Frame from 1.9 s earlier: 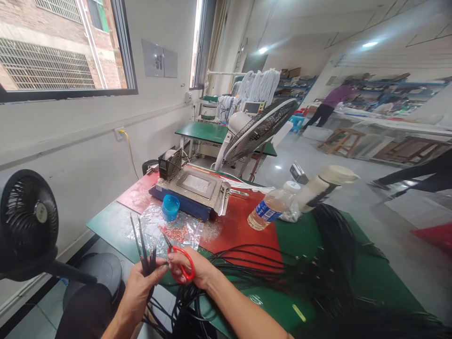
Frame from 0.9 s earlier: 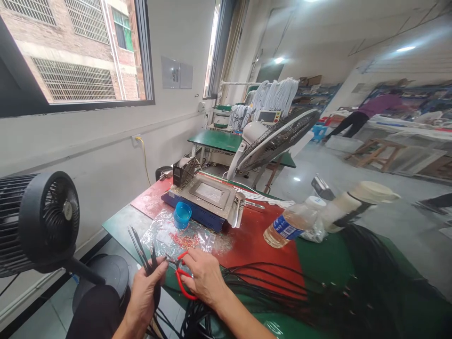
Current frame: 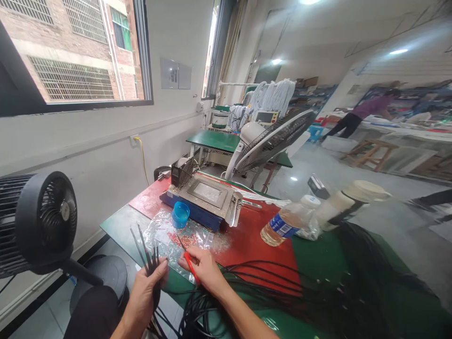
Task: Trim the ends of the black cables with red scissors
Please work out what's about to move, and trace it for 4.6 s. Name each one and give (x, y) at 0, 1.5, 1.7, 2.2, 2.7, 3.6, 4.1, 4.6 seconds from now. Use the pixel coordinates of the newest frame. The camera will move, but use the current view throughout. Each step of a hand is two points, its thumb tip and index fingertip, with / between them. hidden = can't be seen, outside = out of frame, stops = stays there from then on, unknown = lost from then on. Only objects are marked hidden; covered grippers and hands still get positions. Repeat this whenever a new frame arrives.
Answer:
red scissors: (189, 260) (190, 266) (190, 266) (190, 267) (190, 268) (189, 269) (192, 263) (191, 263)
bunch of black cables: (151, 268) (161, 268) stops
left hand: (168, 261)/(170, 262) (177, 266)/(178, 282) (178, 266)/(180, 277) (178, 267)/(178, 273) (177, 266)/(178, 272) (176, 265)/(178, 274) (177, 266)/(177, 271) (178, 266)/(178, 279)
right hand: (176, 260)/(187, 268) (185, 254)/(181, 272) (183, 257)/(182, 273) (181, 256)/(181, 273) (181, 257)/(180, 274) (179, 260)/(178, 279) (184, 250)/(177, 264) (185, 251)/(175, 264)

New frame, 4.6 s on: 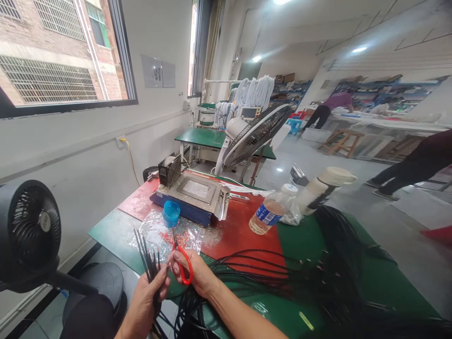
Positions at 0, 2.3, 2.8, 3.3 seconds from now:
red scissors: (182, 261) hidden hidden (206, 214)

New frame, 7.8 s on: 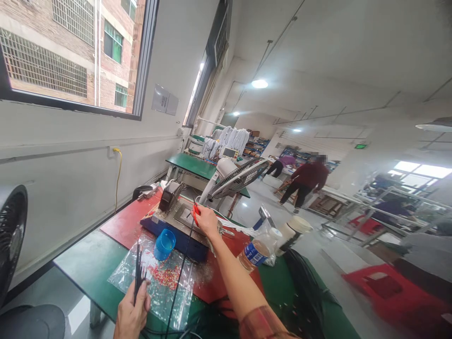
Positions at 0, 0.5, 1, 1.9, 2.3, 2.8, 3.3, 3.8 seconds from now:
red scissors: (196, 213) (197, 214) (180, 243) (171, 320) (180, 323) (185, 324) stops
bunch of black cables: hidden hidden (137, 279) (143, 304) (137, 307) stops
single black cable: (179, 278) (179, 278) (162, 291) hidden hidden hidden hidden hidden
right hand: (194, 210)/(195, 215) (193, 211)/(195, 216) (176, 236)/(177, 243) (170, 318)/(164, 307) (166, 322)/(165, 330) (176, 308)/(166, 338) (176, 307)/outside (176, 307)/outside

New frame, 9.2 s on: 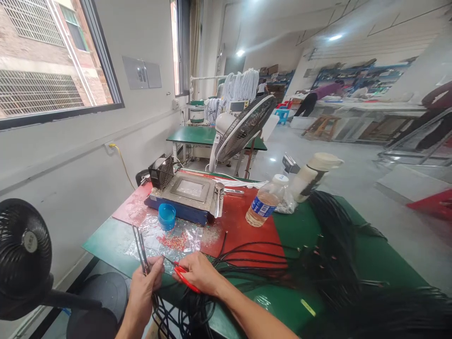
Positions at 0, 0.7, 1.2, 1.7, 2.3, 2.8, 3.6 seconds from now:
red scissors: (184, 276) (186, 266) (188, 267) (187, 268) (187, 270) stops
bunch of black cables: (145, 268) (152, 273) stops
left hand: (163, 258)/(163, 263) (172, 269)/(174, 269) (173, 269)/(176, 277) (172, 268)/(177, 282) stops
right hand: (175, 276)/(192, 277) (172, 263)/(179, 276) (174, 259)/(179, 276) (174, 258)/(178, 278) (173, 263)/(175, 282) (173, 264)/(176, 283) (172, 261)/(178, 280)

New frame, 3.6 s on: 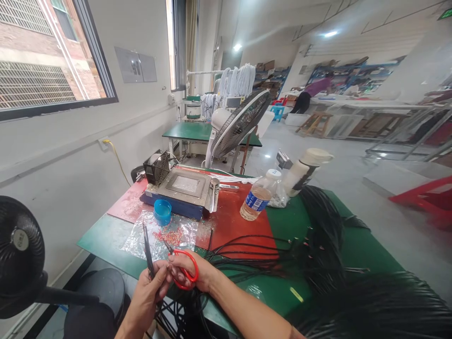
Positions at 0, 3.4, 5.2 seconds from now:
red scissors: (183, 266) (169, 210) (187, 178)
single black cable: hidden (167, 254) (184, 233)
left hand: (168, 263)/(172, 277) (156, 256)/(160, 256) unknown
right hand: (167, 255)/(174, 273) (163, 206)/(166, 210) (184, 177)/(184, 180)

